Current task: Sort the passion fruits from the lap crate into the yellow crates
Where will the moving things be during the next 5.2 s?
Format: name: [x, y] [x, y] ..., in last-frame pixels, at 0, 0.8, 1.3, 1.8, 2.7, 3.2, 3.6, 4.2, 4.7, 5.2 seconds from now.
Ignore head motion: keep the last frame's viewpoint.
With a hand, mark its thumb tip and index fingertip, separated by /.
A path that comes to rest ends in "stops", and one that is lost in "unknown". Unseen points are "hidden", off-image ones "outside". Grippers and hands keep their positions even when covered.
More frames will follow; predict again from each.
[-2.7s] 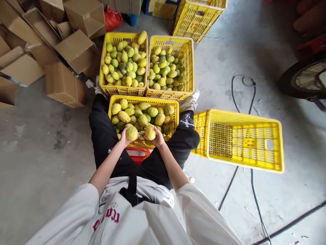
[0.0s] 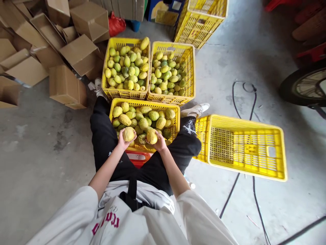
left hand: [125, 128]/[130, 127] [128, 128]/[131, 128] [126, 129]/[133, 129] [128, 129]/[130, 128] [131, 130]/[134, 128] [131, 130]/[132, 128] [129, 128]/[135, 128] [130, 130]/[136, 130] [133, 132]/[135, 130] [133, 131]/[137, 131]

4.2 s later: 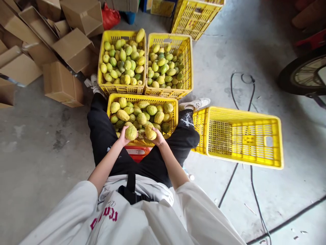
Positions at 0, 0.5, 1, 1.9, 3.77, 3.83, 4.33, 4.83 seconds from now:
yellow-green passion fruit: [131, 133] [132, 133] [133, 133] [133, 134] [113, 78] stops
left hand: [128, 126]/[134, 126] [132, 127]/[134, 126] [131, 127]/[135, 127] [133, 127]/[135, 127] [116, 87]/[110, 75] [121, 96]/[115, 87] [129, 122]/[128, 115] [128, 114]/[129, 117]
right hand: [149, 127]/[148, 126] [151, 125]/[148, 126] [148, 129]/[150, 127] [148, 130]/[147, 126] [149, 131]/[149, 123] [148, 132]/[149, 123] [143, 127]/[145, 119] [139, 121]/[141, 116]

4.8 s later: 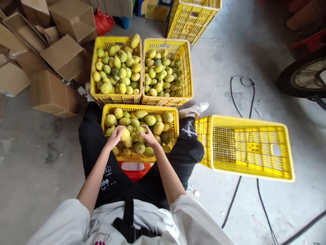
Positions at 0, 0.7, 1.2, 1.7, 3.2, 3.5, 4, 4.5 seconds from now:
ridged golden-yellow passion fruit: [124, 134] [121, 161] [122, 159] [120, 157] [121, 151] [125, 149] [120, 146] [123, 145]
pale green passion fruit: [141, 133] [152, 159] [146, 154] [148, 150] [147, 152] [145, 152] [153, 151] [150, 148]
left hand: [124, 128]/[125, 129] [117, 152]/[126, 155] [119, 148]/[127, 149] [118, 146]/[126, 148] [121, 144]/[123, 139] [118, 140]/[126, 136] [117, 137]/[123, 137] [117, 136]/[125, 136]
right hand: [136, 133]/[139, 127] [156, 152]/[146, 149] [151, 149]/[141, 147] [148, 145]/[146, 142] [147, 143]/[143, 142] [148, 141]/[143, 140] [158, 139]/[150, 141] [156, 142]/[150, 136]

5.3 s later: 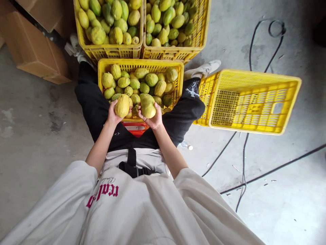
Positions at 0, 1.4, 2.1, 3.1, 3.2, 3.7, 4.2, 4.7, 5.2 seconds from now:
ridged golden-yellow passion fruit: [122, 106] [126, 105] [129, 108] [125, 107] [126, 107] [126, 107] [123, 107] [123, 106] [129, 108]
pale green passion fruit: [148, 108] [147, 107] [147, 110] [144, 107] [143, 105] [154, 108] [156, 108] [154, 108] [153, 107]
left hand: [117, 99]/[125, 96] [121, 100]/[127, 95] [127, 100]/[128, 97] [117, 99]/[122, 95] [119, 100]/[125, 95] [121, 99]/[128, 96] [118, 98]/[128, 98] [118, 97]/[128, 99] [127, 101]/[133, 102]
right hand: [150, 100]/[144, 100] [152, 100]/[145, 97] [152, 99]/[147, 101] [151, 103]/[149, 100] [149, 103]/[147, 100] [157, 99]/[151, 98] [159, 99]/[151, 98] [157, 100]/[150, 98] [158, 98]/[152, 97]

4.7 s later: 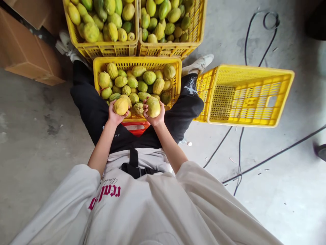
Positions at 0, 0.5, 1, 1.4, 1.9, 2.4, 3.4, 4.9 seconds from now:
ridged golden-yellow passion fruit: [121, 105] [128, 107] [123, 104] [125, 104] [125, 106] [125, 109] [123, 111] outside
pale green passion fruit: [153, 107] [152, 105] [143, 108] [146, 106] [143, 107] [146, 109] [147, 105] hidden
left hand: [115, 97]/[126, 99] [125, 101]/[131, 101] [115, 98]/[124, 98] [118, 98]/[124, 96] [118, 100]/[128, 97] [121, 102]/[128, 99] [119, 104]/[122, 104] [75, 19]/[78, 19]
right hand: [155, 98]/[149, 96] [157, 96]/[150, 96] [146, 101]/[144, 100] [148, 98]/[144, 97] [148, 100]/[142, 98] [146, 101]/[142, 100] [150, 97]/[147, 96] [151, 99]/[154, 98]

